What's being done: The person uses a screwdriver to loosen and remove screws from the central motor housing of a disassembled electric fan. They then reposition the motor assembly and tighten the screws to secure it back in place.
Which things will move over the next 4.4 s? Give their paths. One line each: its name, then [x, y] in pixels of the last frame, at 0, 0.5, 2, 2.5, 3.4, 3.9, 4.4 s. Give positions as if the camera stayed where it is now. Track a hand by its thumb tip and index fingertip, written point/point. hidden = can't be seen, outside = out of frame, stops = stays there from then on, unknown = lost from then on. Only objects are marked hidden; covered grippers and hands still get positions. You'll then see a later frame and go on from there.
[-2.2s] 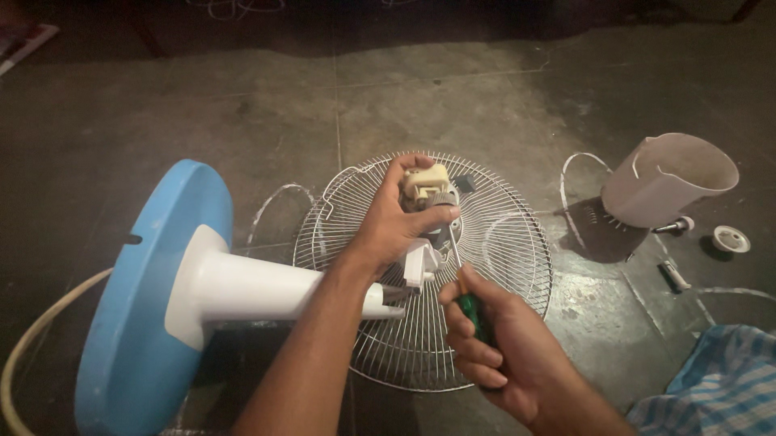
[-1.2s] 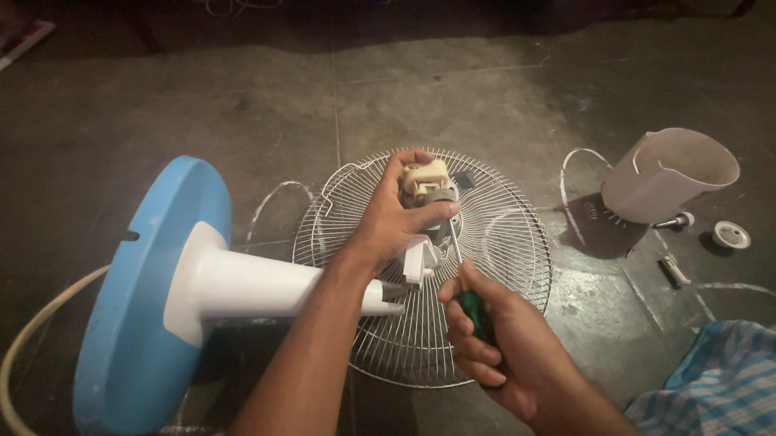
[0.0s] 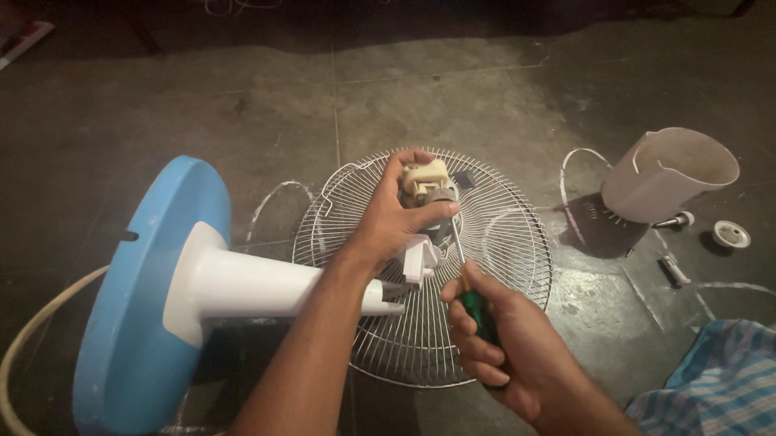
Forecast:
green-handled screwdriver: [472, 299] [470, 304] [476, 298] [487, 295] [487, 294] [479, 257] [483, 292]
left hand: [458, 210]/[432, 161] [459, 212]/[433, 158] [453, 209]/[425, 163] [423, 161]/[425, 160] [430, 168]/[429, 159] [430, 172]/[429, 163] [432, 177]/[428, 166]
right hand: [474, 266]/[449, 298] [466, 265]/[444, 302] [478, 264]/[454, 291] [482, 253]/[444, 275] [488, 258]/[443, 252] [475, 270]/[474, 260] [491, 279]/[470, 250]

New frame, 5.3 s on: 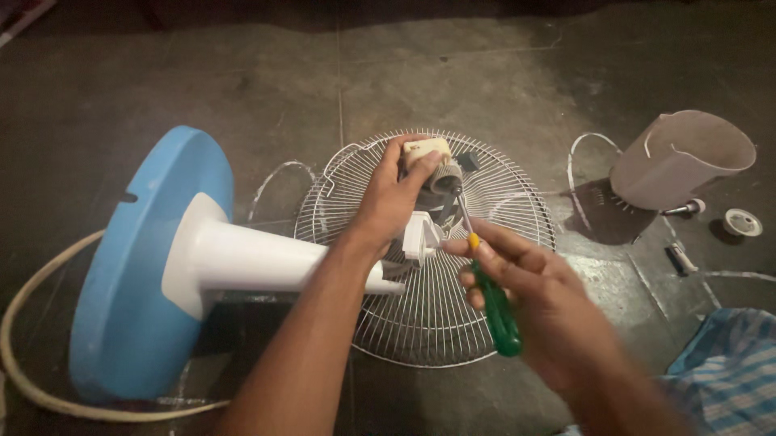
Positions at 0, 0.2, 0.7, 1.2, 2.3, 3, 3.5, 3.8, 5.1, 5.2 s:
left hand: [435, 155]/[433, 141] [436, 155]/[433, 139] [436, 155]/[433, 139] [435, 156]/[431, 142] [456, 183]/[429, 141] [460, 189]/[429, 141] [457, 190]/[429, 143] [458, 190]/[428, 144] [444, 159]/[430, 144] [442, 159]/[431, 143]
right hand: [481, 249]/[466, 223] [487, 259]/[468, 226] [472, 262]/[480, 215] [487, 264]/[463, 242] [488, 266]/[462, 267] [484, 267]/[460, 266] [481, 267]/[454, 268] [464, 267]/[463, 269] [472, 262]/[487, 265] [493, 262]/[478, 266]

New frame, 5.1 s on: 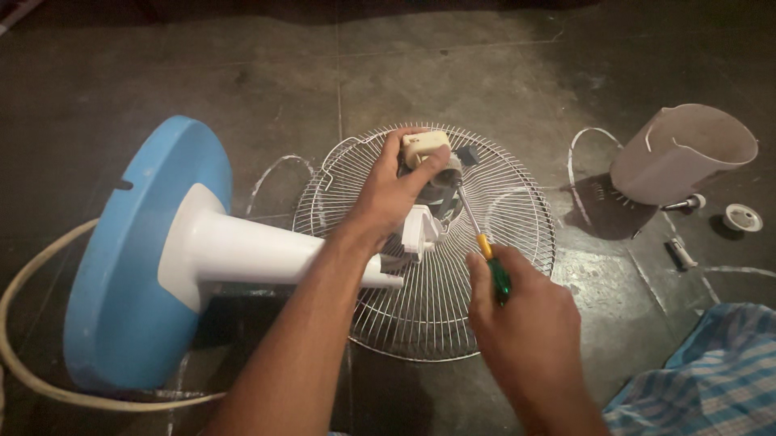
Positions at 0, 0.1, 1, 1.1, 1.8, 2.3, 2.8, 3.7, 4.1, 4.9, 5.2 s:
green-handled screwdriver: [492, 262] [484, 265] [494, 261] [491, 263] [484, 277] [486, 264] [482, 267] [476, 272] [472, 269] [460, 276] [458, 274]
left hand: [446, 151]/[432, 136] [444, 151]/[432, 136] [449, 150]/[433, 135] [450, 149]/[436, 133] [451, 151]/[433, 134] [452, 151]/[434, 135] [449, 151]/[432, 134] [454, 150]/[392, 115] [467, 176]/[447, 186] [458, 184]/[452, 206] [461, 177]/[465, 201]
right hand: [475, 256]/[489, 259] [496, 256]/[481, 260] [507, 248]/[488, 283] [508, 259]/[493, 288] [486, 261]/[464, 298] [506, 277]/[484, 290] [469, 275]/[464, 293] [453, 285]/[472, 295] [439, 289]/[453, 292] [473, 270]/[440, 279] [449, 278]/[450, 280]

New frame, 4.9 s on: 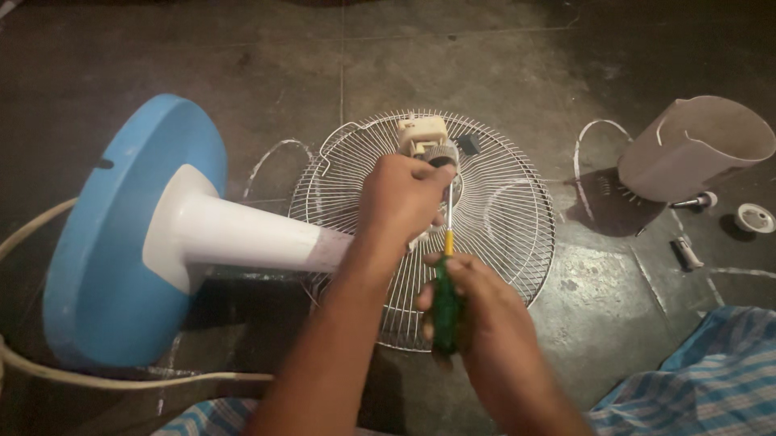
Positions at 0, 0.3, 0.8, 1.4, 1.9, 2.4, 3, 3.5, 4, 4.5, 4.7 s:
green-handled screwdriver: [446, 266] [445, 264] [453, 265] [536, 270] [629, 227] [690, 210] [751, 204] [772, 212] [671, 228] [664, 227] [664, 229]
small dark metal link arm: hidden hidden hidden [448, 189] [543, 218] [577, 235] [628, 232] [666, 235] [623, 246] [634, 255] [636, 257]
small metal screw: hidden hidden hidden hidden [558, 209] [607, 212] [679, 207] hidden hidden hidden hidden
left hand: [451, 172]/[444, 195] [453, 165]/[458, 190] [467, 168]/[460, 195] [466, 178]/[450, 190] [548, 222]/[532, 226] [606, 232]/[597, 217] [669, 217]/[673, 196] [708, 230]/[709, 219] [636, 250]/[626, 242] [630, 258]/[625, 249] [629, 256]/[626, 247]
right hand: [460, 260]/[427, 269] [435, 268]/[437, 270] [446, 273]/[442, 268] [503, 266]/[506, 282] [562, 213]/[556, 230] [608, 224]/[597, 220] [664, 217]/[649, 221] [689, 223]/[676, 226] [653, 248]/[653, 242] [642, 254]/[651, 247] [639, 255]/[652, 248]

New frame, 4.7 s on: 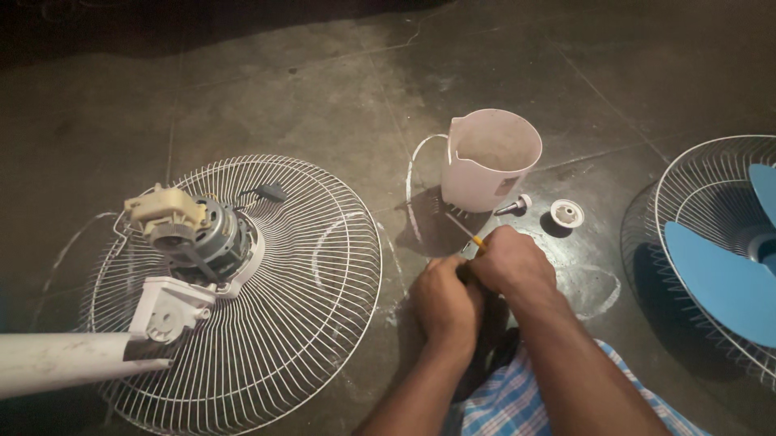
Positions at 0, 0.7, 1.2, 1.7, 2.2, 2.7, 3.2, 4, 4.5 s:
green-handled screwdriver: [479, 242] [419, 251] [408, 283] [406, 289] [403, 295] stops
left hand: [461, 272]/[460, 262] [329, 340]/[310, 304] [210, 292]/[114, 251] [204, 277]/[174, 249] [205, 277]/[177, 246] [196, 268]/[191, 251] [196, 274]/[171, 240] [182, 262]/[156, 232] [176, 239]/[183, 217]
right hand: [466, 270]/[486, 259] [417, 270]/[424, 259] [407, 300]/[428, 284] [251, 281]/[270, 247] [194, 279]/[162, 219] [193, 274]/[201, 219] [206, 262]/[217, 245] [199, 240]/[218, 239] [191, 245]/[195, 233]

